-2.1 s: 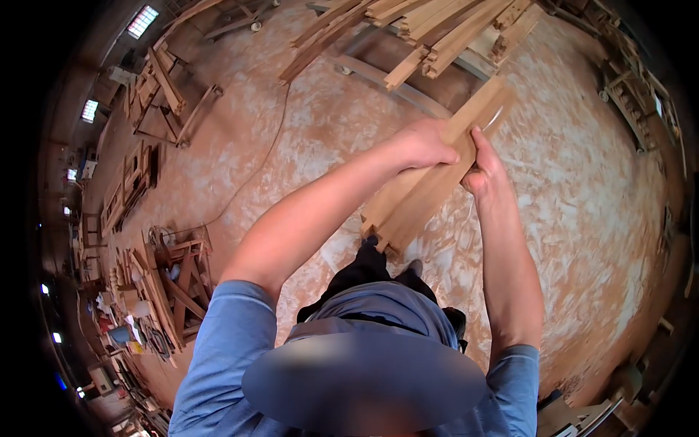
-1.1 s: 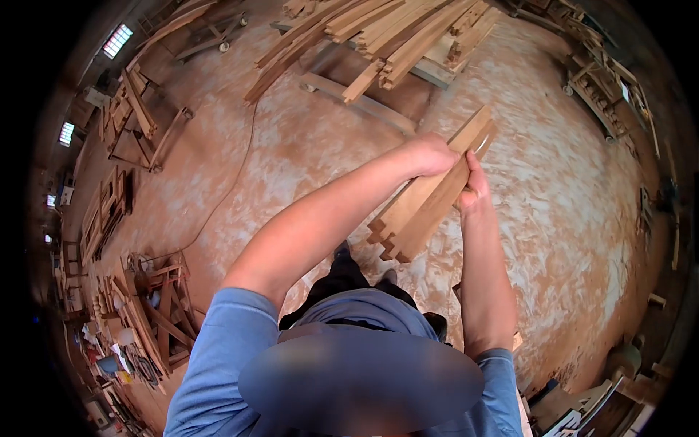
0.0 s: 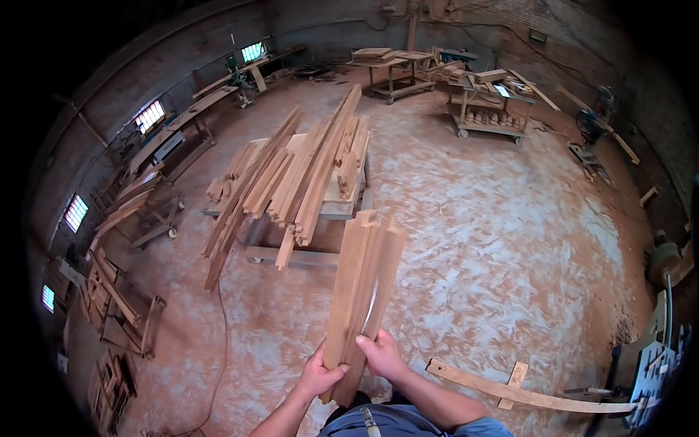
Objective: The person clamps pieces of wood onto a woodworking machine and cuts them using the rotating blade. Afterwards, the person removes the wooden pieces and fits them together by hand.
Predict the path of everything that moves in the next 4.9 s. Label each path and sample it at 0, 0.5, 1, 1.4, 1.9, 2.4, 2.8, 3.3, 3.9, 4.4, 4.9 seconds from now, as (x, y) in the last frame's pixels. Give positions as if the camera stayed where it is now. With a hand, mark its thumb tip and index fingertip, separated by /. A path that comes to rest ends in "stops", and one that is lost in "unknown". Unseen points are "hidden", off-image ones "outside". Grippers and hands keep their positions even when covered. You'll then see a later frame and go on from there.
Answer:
curved wooden rail with mortise: (348, 297) (341, 302) (347, 289) (360, 319) (382, 313) (383, 314) (375, 291) (327, 264) (295, 260) (301, 229) (349, 196)
bundle of curved tenoned wooden rails: (374, 304) (367, 308) (372, 296) (374, 330) (392, 326) (395, 324) (391, 302) (347, 276) (313, 270) (318, 236) (360, 198)
left hand: (348, 366)/(337, 336) (343, 372)/(333, 342) (347, 360)/(335, 332) (347, 332)/(351, 319) (336, 360)/(338, 335) (337, 363)/(336, 338) (316, 372)/(310, 351) (287, 362)/(278, 336) (274, 351)/(263, 327) (276, 322)/(266, 298) (304, 273)/(300, 251)
right hand: (355, 337)/(350, 329) (351, 343)/(345, 334) (381, 310)/(354, 311) (412, 277)/(387, 276) (440, 284)/(418, 279) (438, 284)/(413, 279) (412, 276)/(390, 275) (315, 292)/(317, 282) (274, 294)/(275, 287) (295, 250)/(293, 250) (362, 193)/(353, 194)

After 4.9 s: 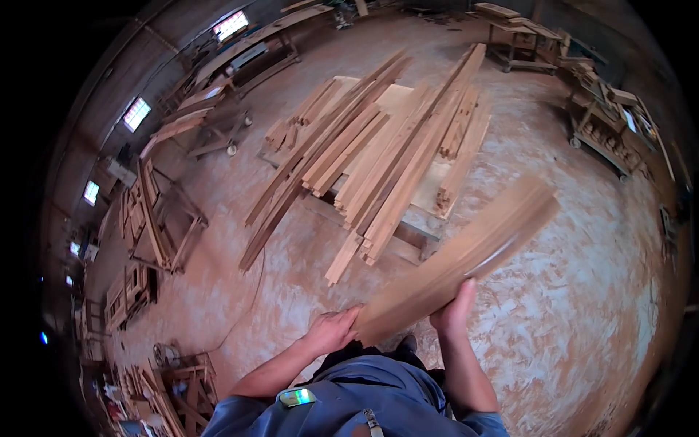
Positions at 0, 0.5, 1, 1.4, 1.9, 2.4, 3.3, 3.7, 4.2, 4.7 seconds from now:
curved wooden rail with mortise: (450, 260) (458, 198) (449, 164) (404, 141) (369, 155) (356, 156) (389, 126) (407, 105) (425, 94) (418, 102)
bundle of curved tenoned wooden rails: (464, 271) (469, 209) (461, 188) (512, 183) (505, 162) (472, 147) (474, 92) (444, 82) (443, 96) (445, 97)
left hand: (355, 335)/(359, 306) (384, 275)/(390, 252) (400, 228)/(396, 217) (395, 194)/(397, 200) (370, 210)/(372, 214) (354, 205)/(355, 207) (424, 167)/(418, 173) (438, 150)/(426, 150) (448, 155)/(429, 145) (450, 151)/(430, 145)
right hand: (471, 279)/(456, 261) (482, 202)/(461, 195) (475, 171)/(456, 171) (531, 162)/(510, 165) (519, 139)/(503, 143) (485, 117)/(470, 121) (472, 69)/(463, 77) (441, 74)/(435, 80) (442, 85)/(431, 89) (443, 91)/(437, 95)

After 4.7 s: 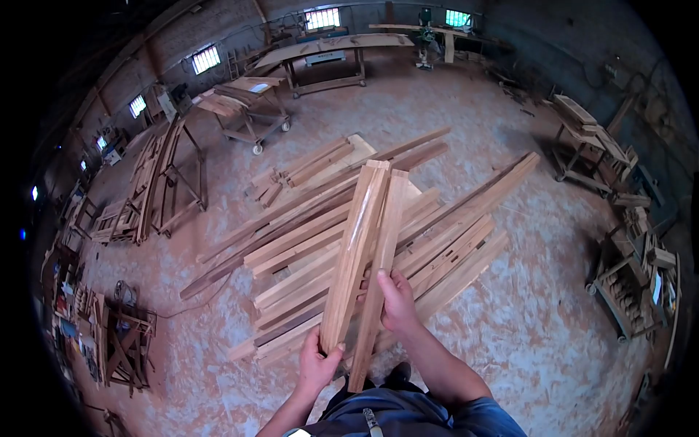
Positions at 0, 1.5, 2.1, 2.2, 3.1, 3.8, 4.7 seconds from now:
curved wooden rail with mortise: (352, 262) (374, 256) (373, 252) (373, 251) (368, 255) (369, 254) (382, 243)
bundle of curved tenoned wooden rails: (380, 279) (395, 262) (394, 258) (394, 258) (390, 260) (391, 259) (401, 247)
left hand: (342, 346)/(328, 326) (359, 342)/(345, 322) (361, 339)/(346, 317) (361, 338)/(346, 316) (360, 339)/(344, 315) (360, 340)/(344, 317) (365, 323)/(348, 295)
right hand: (379, 271)/(373, 270) (382, 277)/(391, 264) (383, 273)/(390, 261) (384, 272)/(389, 260) (378, 276)/(388, 259) (380, 276)/(389, 261) (402, 242)/(400, 237)

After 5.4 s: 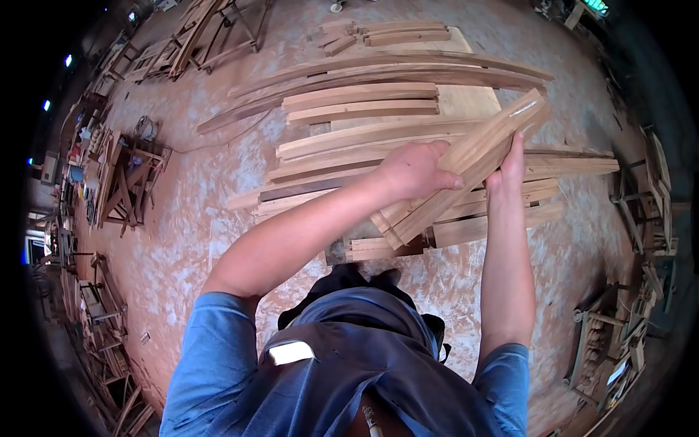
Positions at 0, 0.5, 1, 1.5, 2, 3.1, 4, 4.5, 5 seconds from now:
curved wooden rail with mortise: (454, 162) (455, 165) (454, 168) (451, 178) (432, 176) (351, 144) (374, 158) (374, 159) (377, 147)
bundle of curved tenoned wooden rails: (470, 178) (471, 182) (468, 186) (467, 191) (481, 223) (501, 213) (509, 229) (499, 216) (478, 205)
left hand: (460, 184)/(441, 149) (460, 189)/(442, 160) (458, 193)/(439, 165) (454, 198)/(440, 168) (398, 233)/(394, 200) (306, 200)/(317, 187) (343, 184)/(350, 182) (348, 197)/(348, 188) (347, 175)/(344, 158)
right hand: (519, 131)/(501, 127) (518, 139)/(501, 135) (514, 143)/(498, 139) (514, 147)/(495, 146) (533, 193)/(509, 183) (547, 198)/(524, 191) (543, 220)/(530, 211) (532, 208)/(519, 199) (508, 194)/(496, 188)

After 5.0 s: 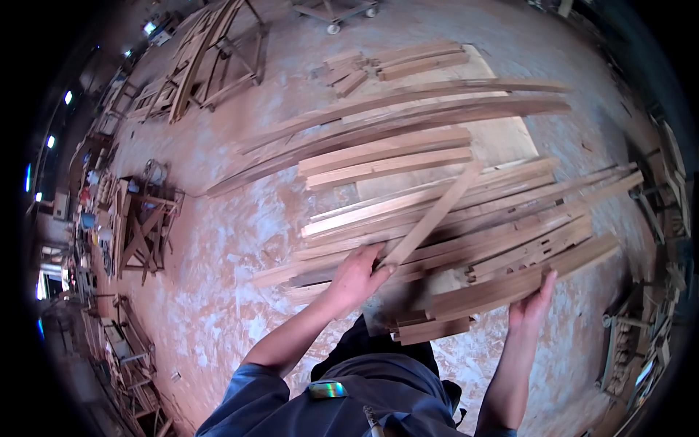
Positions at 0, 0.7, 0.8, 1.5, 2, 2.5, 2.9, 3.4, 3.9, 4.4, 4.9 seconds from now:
bundle of curved tenoned wooden rails: (524, 282) (531, 303) (528, 302) (485, 250) (446, 240) (455, 240) (458, 243) (456, 243) (453, 249) (458, 247) (445, 255)
short curved wooden rail: (382, 144) (388, 143) (390, 143) (394, 174) (403, 202) (432, 222) (437, 231) (438, 235) (435, 238) (444, 243) (418, 227)
left hand: (390, 267)/(383, 245) (354, 163)/(350, 146) (354, 161)/(348, 148) (350, 200)/(354, 208) (365, 233)/(382, 250) (394, 280)/(400, 266) (400, 290)/(406, 277) (397, 293)/(406, 281) (408, 289)/(413, 279) (415, 289)/(424, 280) (381, 260)/(404, 254)
right hand: (555, 273)/(542, 260) (557, 299)/(543, 288) (553, 298)/(539, 288) (508, 243)/(483, 237) (466, 231)/(440, 229) (463, 237)/(441, 231) (459, 241)/(441, 236) (461, 240)/(443, 238) (452, 239)/(447, 231) (470, 240)/(458, 226) (472, 226)/(442, 221)

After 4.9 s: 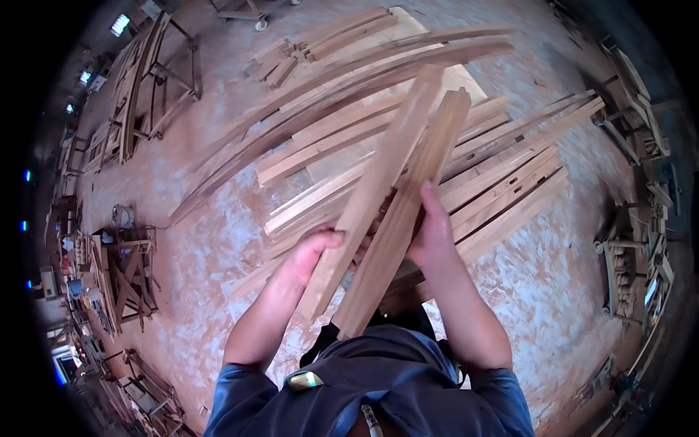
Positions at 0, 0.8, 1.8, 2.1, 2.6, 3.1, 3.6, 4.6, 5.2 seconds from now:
bundle of curved tenoned wooden rails: (404, 216) (390, 234) (379, 222) (384, 226) (421, 214) (431, 221) (447, 225) (427, 224) (437, 237)
short curved wooden rail: (369, 194) (321, 215) (342, 202) (365, 220) (413, 209) (442, 238) (455, 244) (444, 229) (454, 240)
short curved wooden rail: (330, 144) (330, 144) (330, 144) (330, 144) (330, 144) (330, 144) (334, 143) (301, 192) (309, 203)
left hand: (339, 237)/(363, 225) (302, 223)/(340, 216) (347, 263)/(328, 226) (360, 276)/(357, 238) (390, 283)/(383, 216) (314, 167)/(308, 141) (311, 163)/(307, 150) (283, 221)/(322, 228) (295, 218)/(341, 218)
right hand: (424, 180)/(393, 183) (414, 178)/(381, 197) (385, 189)/(367, 198) (383, 200)/(370, 196) (462, 193)/(409, 179) (476, 210)/(448, 202) (489, 224)/(460, 212) (473, 198)/(428, 204) (479, 206)/(443, 206)

